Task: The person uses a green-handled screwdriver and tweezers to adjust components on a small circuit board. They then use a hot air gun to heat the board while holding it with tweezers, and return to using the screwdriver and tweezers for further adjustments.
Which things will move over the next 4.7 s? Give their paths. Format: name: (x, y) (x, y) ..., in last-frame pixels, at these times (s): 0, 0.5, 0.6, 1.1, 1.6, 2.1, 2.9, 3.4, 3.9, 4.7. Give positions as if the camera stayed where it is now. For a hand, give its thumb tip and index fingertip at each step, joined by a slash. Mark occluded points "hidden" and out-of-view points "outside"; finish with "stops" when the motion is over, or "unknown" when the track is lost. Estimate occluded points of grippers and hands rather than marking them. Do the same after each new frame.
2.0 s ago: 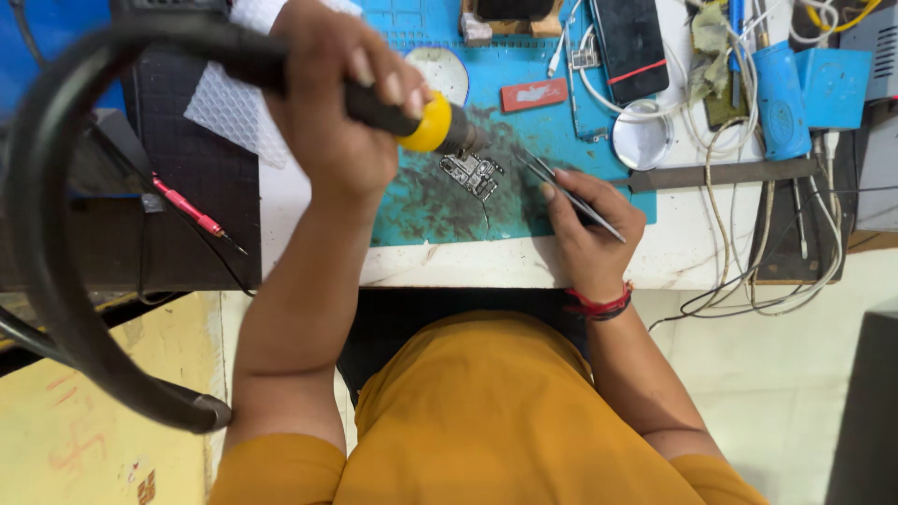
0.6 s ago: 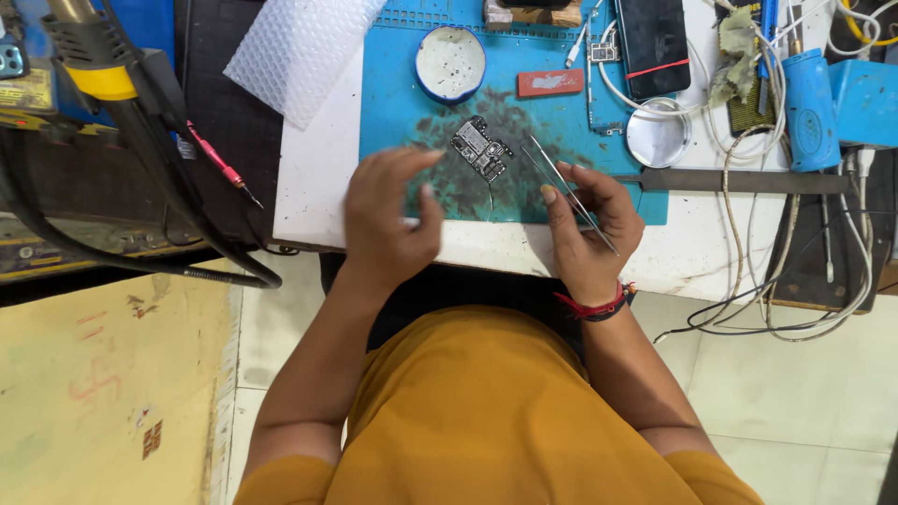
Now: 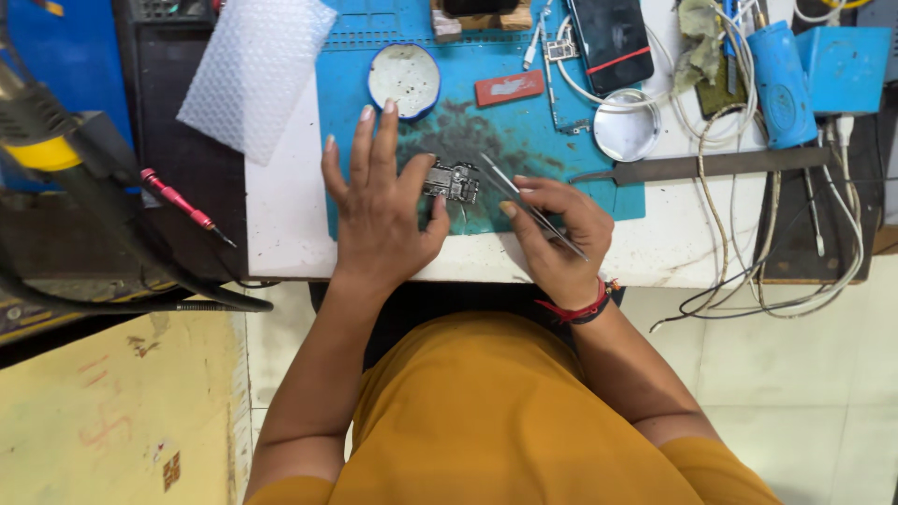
metal tweezers: (533, 209) (523, 257) (507, 250) (380, 199) (354, 196) (356, 191) (329, 95) stops
green-handled corded screwdriver-like tool: hidden hidden hidden hidden hidden (576, 161) (538, 196) stops
left hand: (437, 202)/(428, 159) (473, 248)/(496, 224) (475, 243)/(493, 225) (411, 205)/(391, 190) (400, 192)/(384, 176) (394, 177)/(376, 159) (358, 83)/(350, 71) (360, 80)/(353, 71) (355, 78)/(347, 69) (353, 77)/(345, 68)
right hand: (509, 206)/(527, 195) (492, 250)/(504, 233) (503, 261)/(515, 237) outside outside (578, 168)/(583, 156) (542, 200)/(545, 187) stops

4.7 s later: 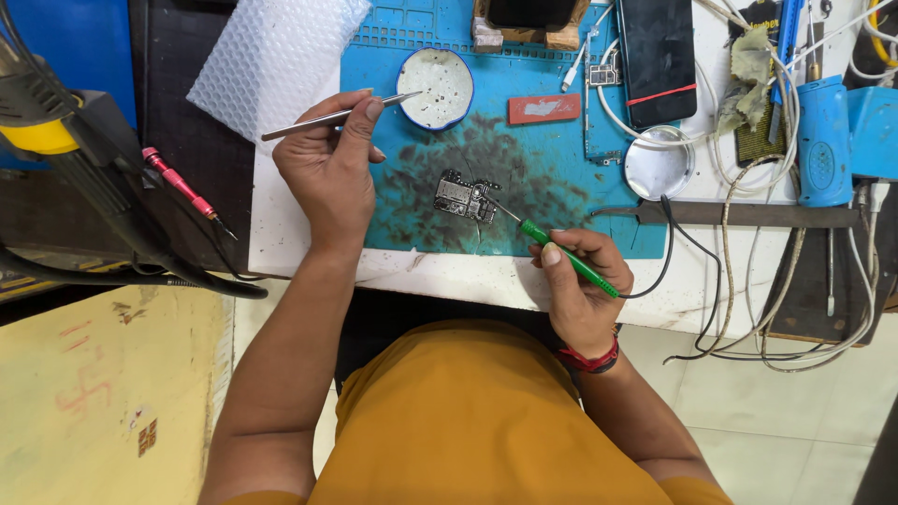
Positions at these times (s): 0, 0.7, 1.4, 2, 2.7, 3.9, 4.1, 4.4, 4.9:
metal tweezers: (341, 116) (345, 114) (345, 114) (345, 115) (349, 112) (349, 115) (358, 147) (408, 194) (419, 196)
green-handled corded screwdriver-like tool: (549, 244) (549, 247) (550, 246) (551, 246) (549, 245) (557, 248) (562, 240) (568, 241) (552, 247)
left hand: (374, 102)/(366, 91) (380, 104)/(372, 92) (379, 102)/(370, 90) (378, 102)/(373, 93) (383, 100)/(376, 89) (380, 105)/(375, 96) (402, 142)/(398, 133) (444, 191)/(439, 187) (454, 191)/(446, 187)
right hand: (552, 250)/(556, 236) (550, 252)/(555, 238) (550, 250)/(554, 236) (553, 250)/(557, 236) (550, 249)/(554, 235) (551, 249)/(556, 235) (562, 245)/(564, 227) (564, 237)/(573, 231) (539, 238)/(549, 233)

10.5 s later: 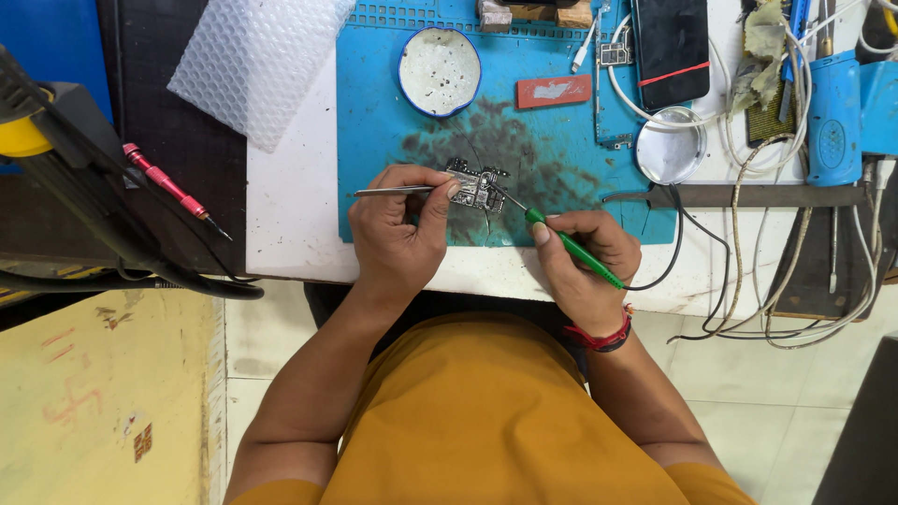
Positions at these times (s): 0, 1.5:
metal tweezers: (415, 189) (454, 197)
left hand: (453, 181)/(444, 180) (452, 210)/(439, 202)
right hand: (542, 229)/(553, 221) (563, 224)/(573, 216)

